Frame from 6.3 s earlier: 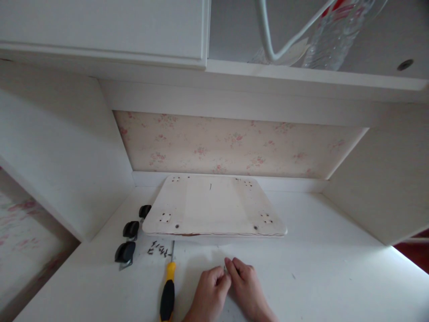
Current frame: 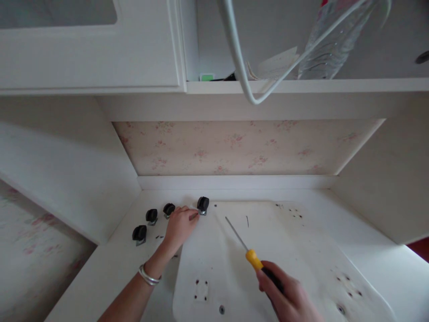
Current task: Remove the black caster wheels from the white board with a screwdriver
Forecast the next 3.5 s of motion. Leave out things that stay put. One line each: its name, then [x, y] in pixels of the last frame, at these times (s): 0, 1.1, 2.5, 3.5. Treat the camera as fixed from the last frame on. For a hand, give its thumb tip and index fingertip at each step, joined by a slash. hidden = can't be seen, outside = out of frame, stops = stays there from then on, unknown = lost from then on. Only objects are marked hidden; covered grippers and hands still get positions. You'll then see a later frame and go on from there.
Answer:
yellow and black screwdriver: [259, 265] [218, 231] [218, 229] [222, 232]
left hand: [197, 215]/[200, 215] [197, 213]/[199, 213] [195, 215]/[198, 214] [190, 221]/[199, 215]
right hand: [255, 271]/[254, 274] [218, 232]/[218, 242] [219, 231]/[219, 238] [223, 235]/[222, 242]

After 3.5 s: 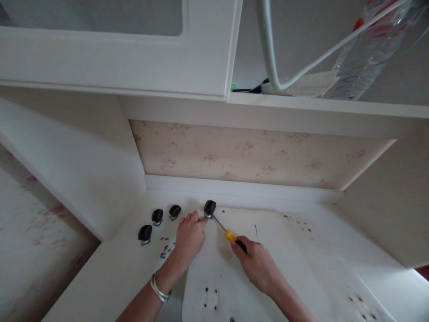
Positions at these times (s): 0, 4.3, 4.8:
yellow and black screwdriver: [234, 239] [261, 221] [231, 199]
left hand: [200, 225]/[208, 219] [181, 254]/[181, 254] unknown
right hand: [235, 242]/[233, 249] [265, 209]/[269, 207] [231, 187]/[236, 189]

